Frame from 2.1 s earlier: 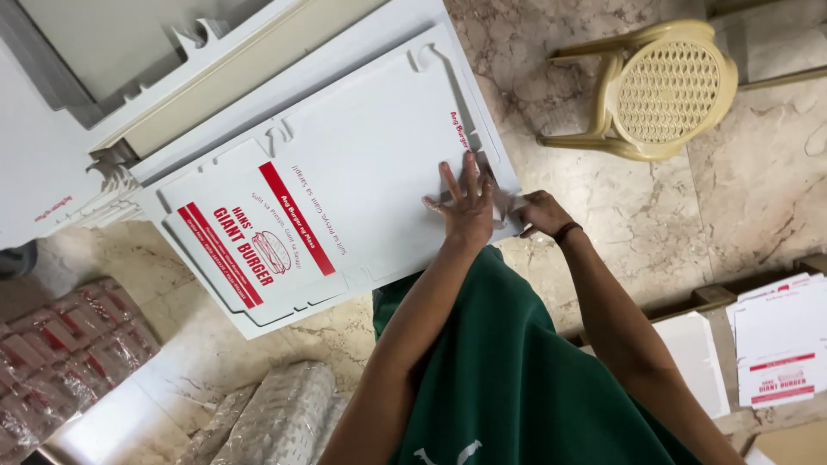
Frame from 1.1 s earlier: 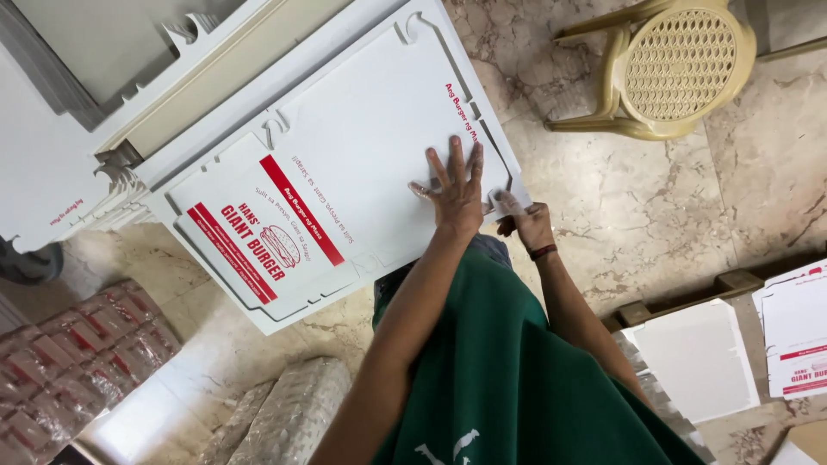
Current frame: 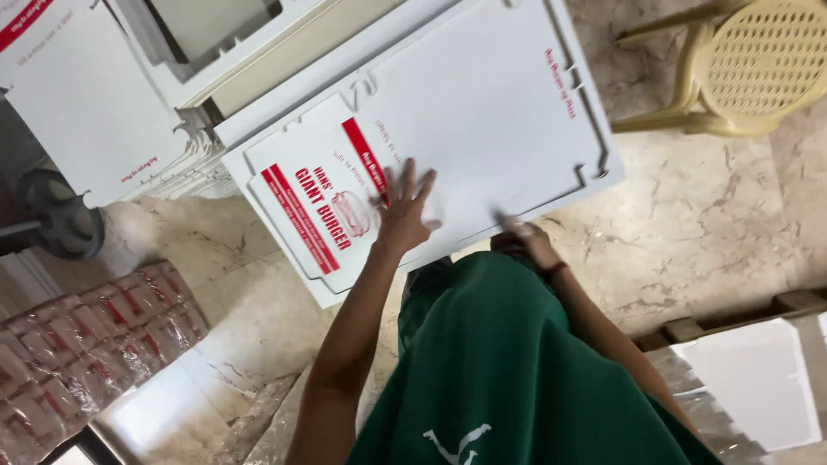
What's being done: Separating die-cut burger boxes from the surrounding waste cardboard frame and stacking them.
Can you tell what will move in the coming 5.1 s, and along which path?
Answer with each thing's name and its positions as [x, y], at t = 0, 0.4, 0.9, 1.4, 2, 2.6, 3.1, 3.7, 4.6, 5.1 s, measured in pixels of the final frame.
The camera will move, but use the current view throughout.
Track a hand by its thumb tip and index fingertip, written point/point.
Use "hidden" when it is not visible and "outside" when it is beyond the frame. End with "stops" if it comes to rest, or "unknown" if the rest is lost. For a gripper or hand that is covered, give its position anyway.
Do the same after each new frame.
white cardboard waste frame: [465, 242] [440, 252] [469, 237] [465, 236] [455, 227] [443, 250] [449, 247] [445, 224] [393, 177] [297, 29]
die-cut burger box blanks: [420, 149] [420, 149] [420, 149] [420, 149] [420, 149] [420, 149] [407, 160] [433, 150] stops
left hand: [442, 222]/[437, 174] [437, 232]/[422, 179] [431, 232]/[425, 172] [422, 224]/[446, 185] [410, 223]/[449, 212] [396, 225]/[415, 202] [321, 273]/[331, 272] [267, 278]/[269, 277] [90, 252]/[99, 272] outside
right hand: [504, 219]/[494, 230] [440, 233]/[447, 246] [449, 227]/[448, 262] [448, 229]/[443, 252] [429, 234]/[436, 248] [446, 229]/[448, 250] [603, 139]/[631, 125] [632, 51]/[648, 78] outside outside

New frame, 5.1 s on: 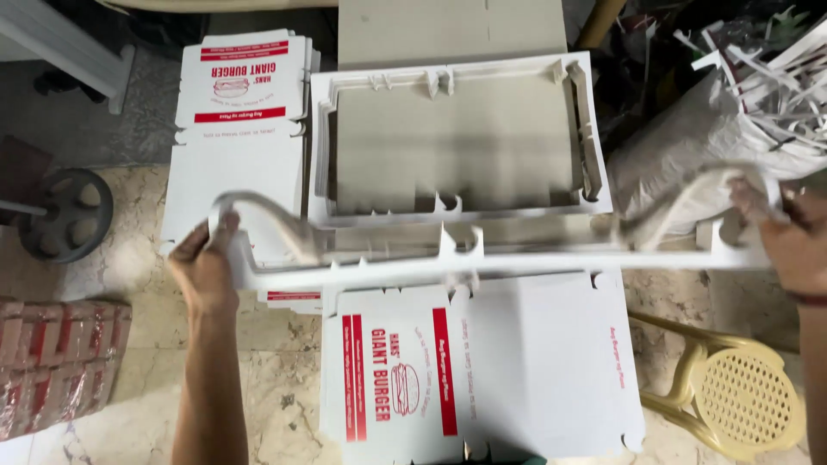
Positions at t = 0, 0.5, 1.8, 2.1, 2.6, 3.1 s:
white cardboard waste frame: [459, 265] [453, 210] [451, 216] [442, 209] stops
die-cut burger box blanks: [481, 368] [481, 368] [481, 368] [469, 362] [453, 375] [437, 417]
left hand: [236, 220]/[236, 221] [293, 166]/[288, 175] [354, 244]/[339, 202] [336, 380]/[309, 364] [319, 390]/[311, 371] [248, 450]/[261, 433]
right hand: [761, 214]/[741, 192] [662, 159]/[653, 152] [564, 241]/[575, 210] [606, 365]/[628, 366] [597, 407]/[612, 398] outside/[558, 451]

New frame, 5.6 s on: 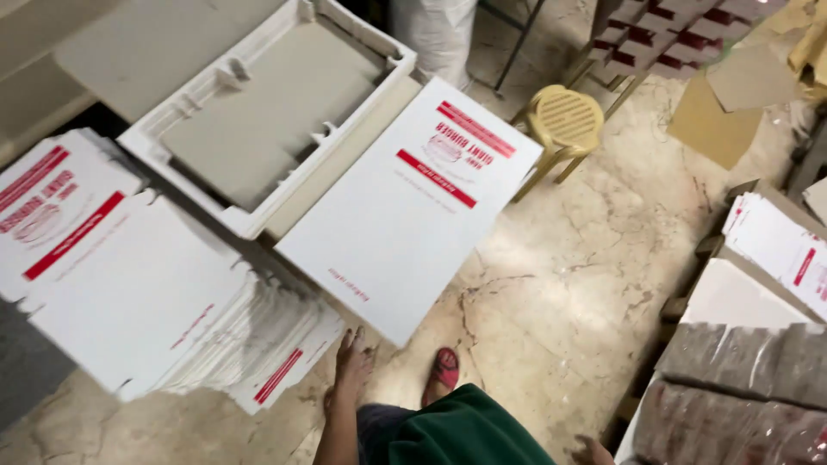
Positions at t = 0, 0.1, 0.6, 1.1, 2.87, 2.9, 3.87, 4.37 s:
printed burger box sheets with border: [407, 207] [407, 207] [417, 204] [419, 215] [443, 205] [444, 209] [445, 185] [443, 178]
left hand: [361, 332]/[359, 331] [382, 318]/[385, 319] [398, 314]/[387, 322] [395, 326]/[396, 327] [409, 334]/[388, 344] [416, 334]/[399, 341] [534, 147]/[483, 138] [516, 152]/[475, 137]
right hand: [565, 438]/[574, 422] [568, 392]/[576, 379] [544, 174]/[551, 172] [533, 145]/[531, 147] [564, 127]/[554, 113] [564, 140]/[553, 130] [559, 132]/[574, 150] [555, 126]/[552, 139]

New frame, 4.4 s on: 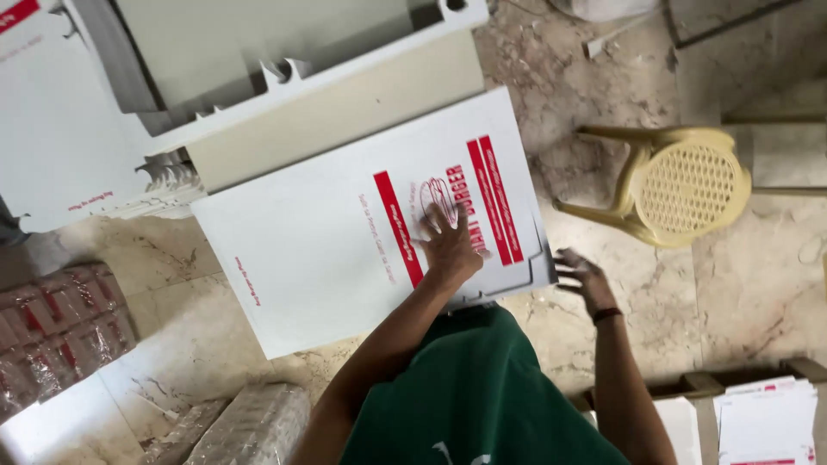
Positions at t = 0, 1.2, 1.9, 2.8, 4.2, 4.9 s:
printed burger box sheets with border: [375, 226] [382, 231] [376, 231] [391, 212] stops
left hand: [483, 252]/[458, 196] [474, 213]/[486, 155] [377, 306]/[410, 280] [420, 288]/[446, 284] [408, 281]/[445, 261] [396, 286]/[430, 258]
right hand: [564, 251]/[558, 251] [523, 110]/[522, 108] [480, 318]/[477, 310] [437, 288]/[436, 292] [425, 287]/[418, 310] [416, 291]/[424, 297]

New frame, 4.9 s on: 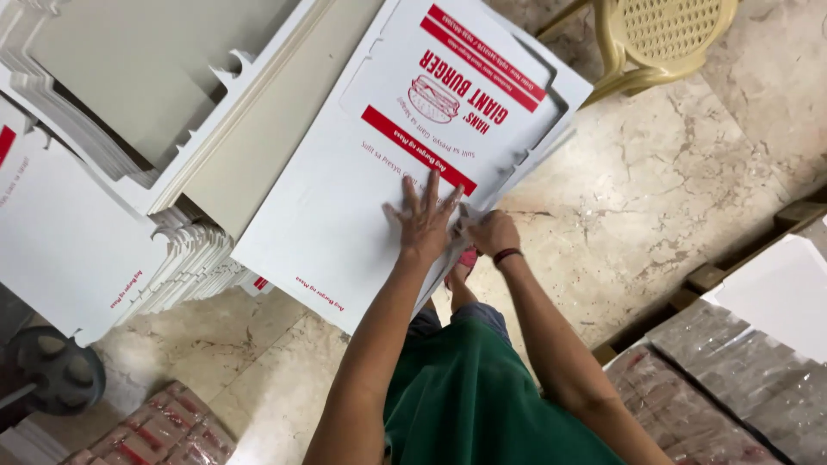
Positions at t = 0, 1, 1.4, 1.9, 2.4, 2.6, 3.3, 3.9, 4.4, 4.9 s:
printed burger box sheets with border: [407, 168] [400, 192] [381, 208] [375, 215] [366, 219] [372, 206] [398, 188] [431, 220] [519, 344] [534, 325]
left hand: [442, 231]/[461, 185] [380, 318]/[397, 270] [367, 330]/[386, 278] [363, 322]/[387, 277] [356, 311]/[372, 251] [354, 314]/[372, 251] [356, 293]/[366, 244] [354, 341]/[334, 309] [362, 256]/[279, 217] [382, 197]/[355, 155]
right hand: [463, 227]/[474, 233] [440, 311]/[437, 293] [395, 346]/[396, 351] [380, 350]/[384, 357] [339, 354]/[337, 371] [348, 360]/[340, 363] [375, 359]/[378, 365] [495, 357]/[495, 346] [697, 460]/[706, 423] [784, 429]/[741, 377]

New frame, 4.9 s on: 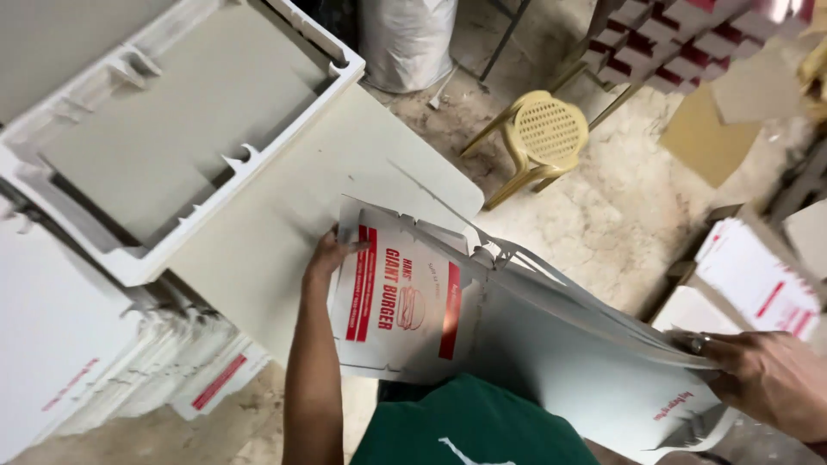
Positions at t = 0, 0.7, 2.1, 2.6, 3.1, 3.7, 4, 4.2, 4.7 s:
printed burger box sheets with border: [510, 329] [393, 261] [371, 238] [366, 232] stops
left hand: [367, 239]/[339, 213] [267, 303]/[249, 307] [472, 193]/[461, 156] [482, 204]/[470, 166] [489, 214]/[478, 185] [495, 210]/[472, 174] [498, 207]/[473, 169] [491, 209]/[474, 172] [481, 207]/[471, 180]
right hand: [713, 366]/[670, 331] [459, 143]/[459, 141] [481, 162]/[476, 157] [502, 208]/[503, 216] [504, 215]/[520, 214] [500, 207]/[508, 230] [501, 203]/[503, 218] [506, 211]/[512, 213] [521, 182]/[509, 214]

